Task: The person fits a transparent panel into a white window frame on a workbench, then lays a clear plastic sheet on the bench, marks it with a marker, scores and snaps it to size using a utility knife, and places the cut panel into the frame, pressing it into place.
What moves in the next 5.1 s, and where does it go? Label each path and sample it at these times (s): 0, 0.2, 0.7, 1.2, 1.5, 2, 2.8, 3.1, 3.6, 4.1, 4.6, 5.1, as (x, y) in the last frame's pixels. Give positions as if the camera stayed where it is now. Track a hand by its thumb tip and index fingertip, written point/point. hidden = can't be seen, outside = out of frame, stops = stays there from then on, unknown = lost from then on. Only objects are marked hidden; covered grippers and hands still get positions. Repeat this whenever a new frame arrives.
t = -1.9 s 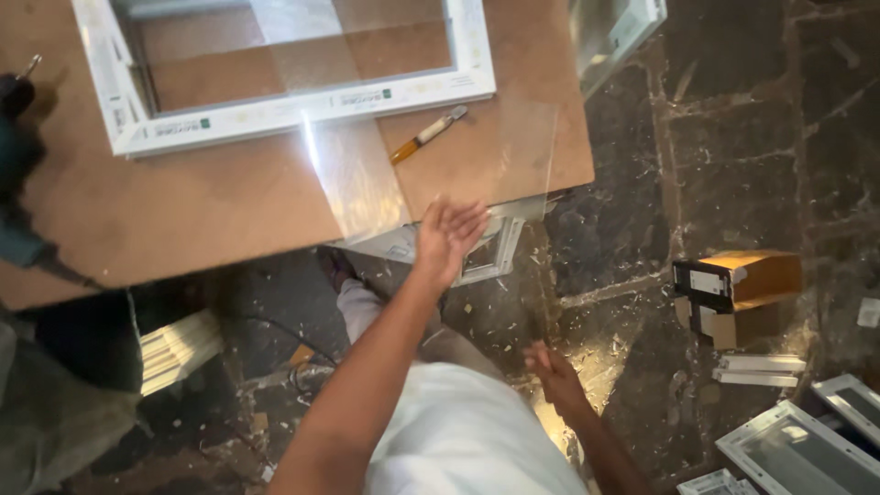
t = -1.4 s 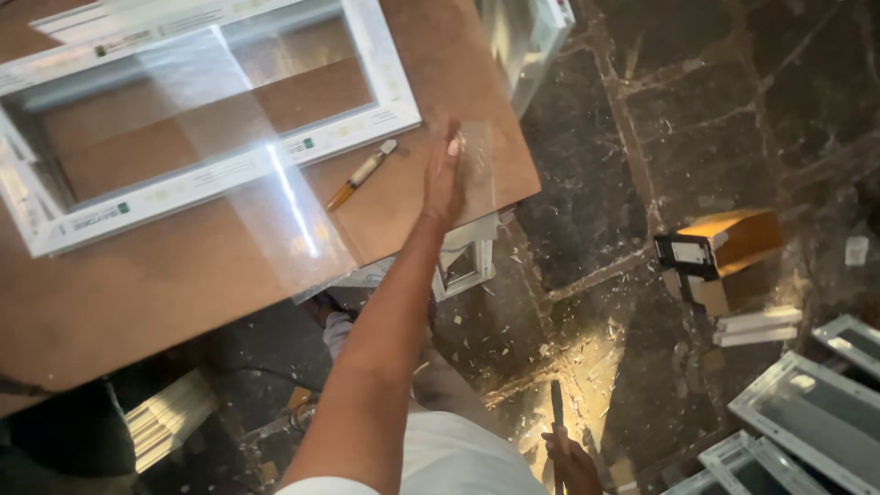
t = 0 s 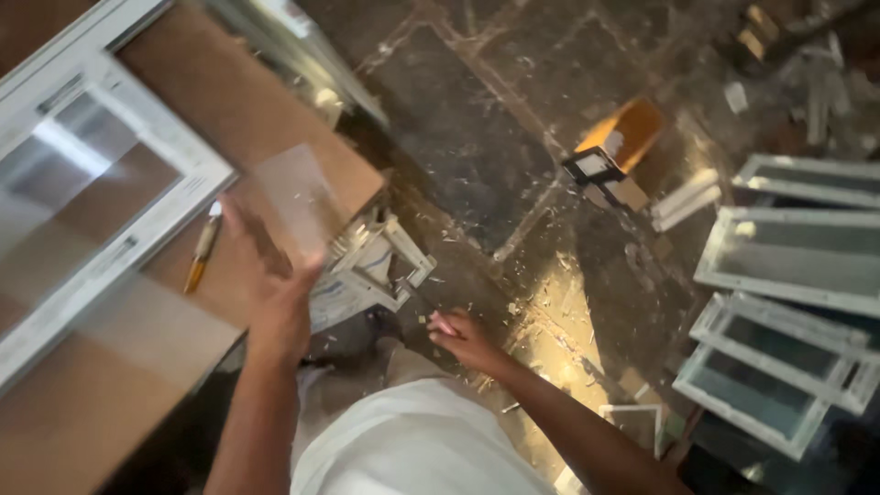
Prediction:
red-handled pliers: (429, 312) (450, 321) (465, 329) (479, 337) (480, 330) (520, 368) (431, 282) (365, 318) (354, 328) (474, 335) (499, 341) (445, 330)
small clear panel: (303, 203) (303, 203) (303, 203) (303, 203) (303, 203) (307, 206) (307, 359) (267, 421) (261, 439) (322, 305) (292, 239) (289, 234)
left hand: (300, 258)/(241, 204) (280, 283)/(329, 220) (371, 382)/(470, 246) (344, 327)/(349, 326) (343, 267)/(334, 261) (342, 236)/(340, 232) (305, 397)/(311, 389) (259, 460)/(269, 450) (252, 479)/(263, 468) (312, 346)/(320, 337) (310, 271)/(315, 270) (306, 324)/(306, 319)
right hand: (429, 333)/(428, 325) (433, 323)/(436, 317) (488, 376)/(494, 376) (466, 344)/(467, 331) (467, 341)/(470, 334) (509, 370)/(511, 380) (432, 304)/(424, 295) (376, 341)/(370, 335) (358, 345)/(356, 339) (470, 342)/(469, 340) (492, 346)/(492, 339) (443, 340)/(438, 336)

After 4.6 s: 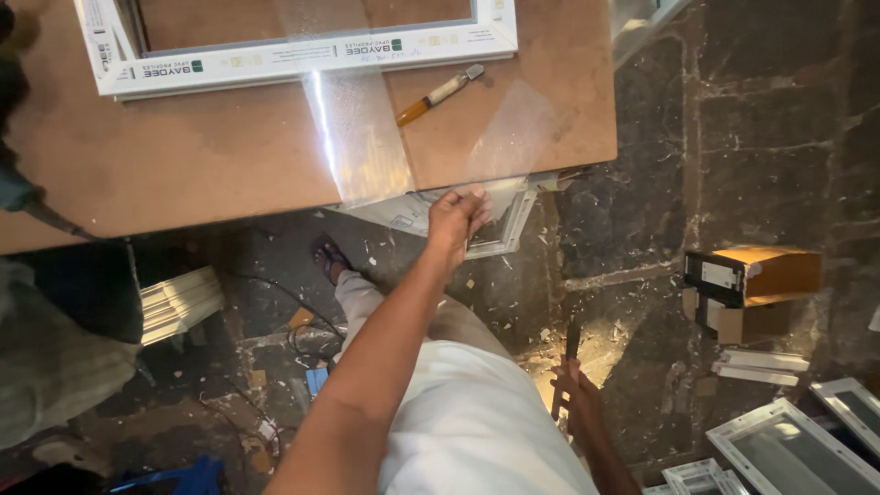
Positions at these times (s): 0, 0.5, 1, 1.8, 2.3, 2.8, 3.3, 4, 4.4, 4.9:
red-handled pliers: (568, 364) (537, 321) (447, 247) (442, 241) (442, 240) (442, 239) (443, 238) (503, 215) (496, 214) (464, 248)
left hand: (482, 186)/(482, 187) (436, 225)/(439, 221) (356, 173)/(356, 186) (359, 171)/(362, 184) stops
right hand: (562, 365)/(558, 357) (532, 327)/(523, 320) (438, 271)/(435, 262) (435, 263)/(438, 260) (435, 262)/(438, 259) (437, 261)/(440, 259) (437, 255)/(438, 246) (512, 219)/(495, 224) (517, 213)/(493, 224) (462, 256)/(456, 256)

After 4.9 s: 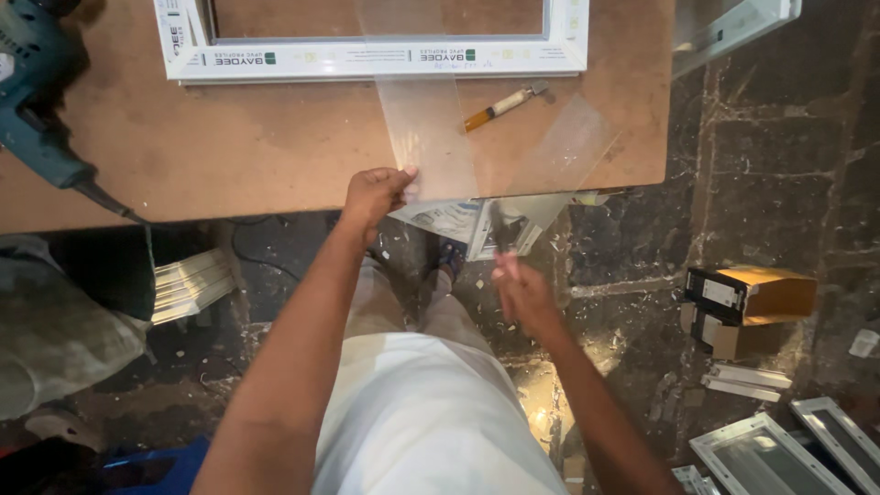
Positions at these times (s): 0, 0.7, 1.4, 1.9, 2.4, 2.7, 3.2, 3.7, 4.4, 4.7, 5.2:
red-handled pliers: (503, 257) (477, 245) (476, 244) (475, 246) (500, 257) (551, 220) (556, 216) (471, 256) stops
right hand: (503, 265)/(494, 264) (472, 269)/(478, 277) (471, 267)/(475, 272) (471, 267)/(474, 259) (495, 272)/(491, 265) (555, 228)/(541, 224) (566, 220)/(540, 226) (465, 281)/(477, 297) (466, 271)/(471, 282) (464, 270)/(468, 279) (466, 268)/(470, 260)

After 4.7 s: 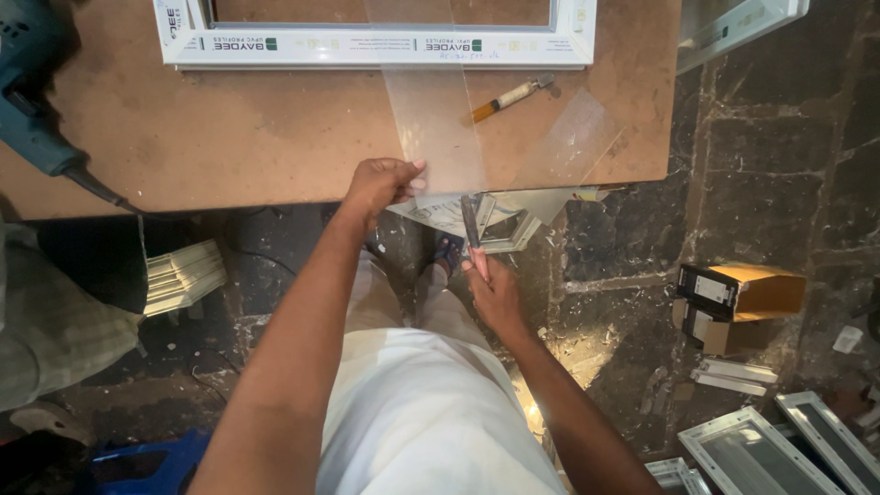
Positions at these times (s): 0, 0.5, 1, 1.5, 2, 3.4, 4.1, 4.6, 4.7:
red-handled pliers: (474, 243) (475, 244) (472, 244) (513, 248) (555, 204) (538, 219) (473, 247) stops
left hand: (420, 165)/(417, 179) (420, 164)/(417, 178) (419, 164)/(415, 179) (420, 164)/(416, 178) (420, 162)/(418, 174) (429, 155)/(434, 165) (431, 163)/(425, 178) stops
right hand: (466, 264)/(469, 273) (467, 263)/(471, 254) (467, 262)/(470, 256) (511, 258)/(501, 250) (568, 208)/(552, 216) (525, 236)/(516, 243) (464, 268)/(468, 283) (464, 263)/(467, 273) (464, 263)/(467, 272)

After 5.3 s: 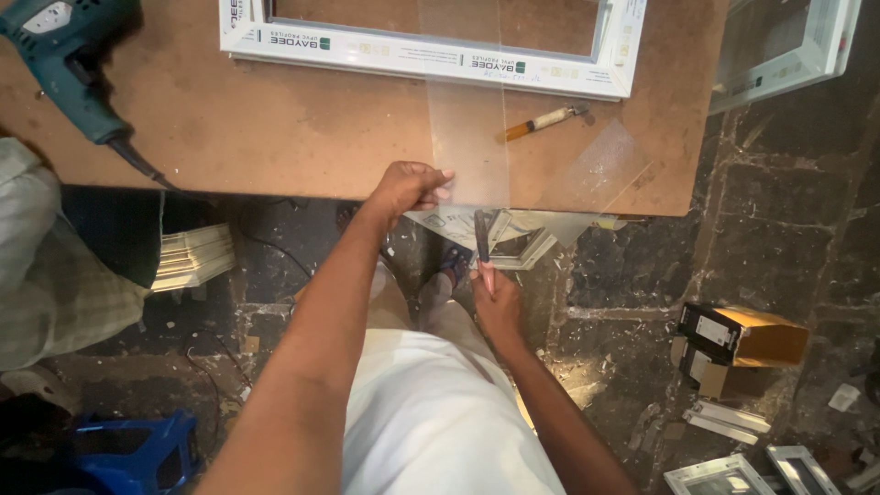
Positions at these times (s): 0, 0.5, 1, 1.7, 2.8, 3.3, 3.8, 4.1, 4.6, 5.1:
red-handled pliers: (484, 257) (483, 259) (531, 271) (582, 232) (472, 263) stops
right hand: (474, 274)/(474, 272) (475, 272)/(478, 268) (535, 273)/(518, 277) (593, 235)/(571, 243) (461, 285)/(467, 296) (461, 280)/(468, 291) (461, 282)/(467, 296) (460, 282)/(467, 293) (460, 282)/(467, 294) (463, 281)/(468, 285)

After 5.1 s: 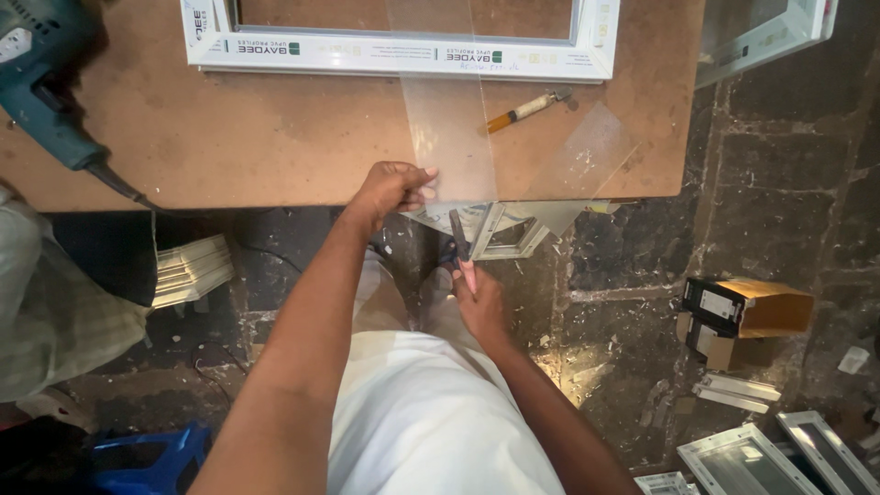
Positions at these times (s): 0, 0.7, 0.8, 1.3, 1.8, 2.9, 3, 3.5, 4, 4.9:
red-handled pliers: (463, 256) (469, 257) (481, 259) (561, 228) (556, 234) (468, 255) (468, 255) (468, 254) (477, 258) (552, 235)
right hand: (456, 273)/(462, 277) (465, 273)/(465, 265) (475, 274)/(473, 269) (569, 226)/(562, 241) (566, 231)/(554, 249) (458, 276)/(459, 275) (458, 275)/(460, 282) (460, 274)/(465, 282) (471, 274)/(469, 272) (556, 242)/(536, 242)

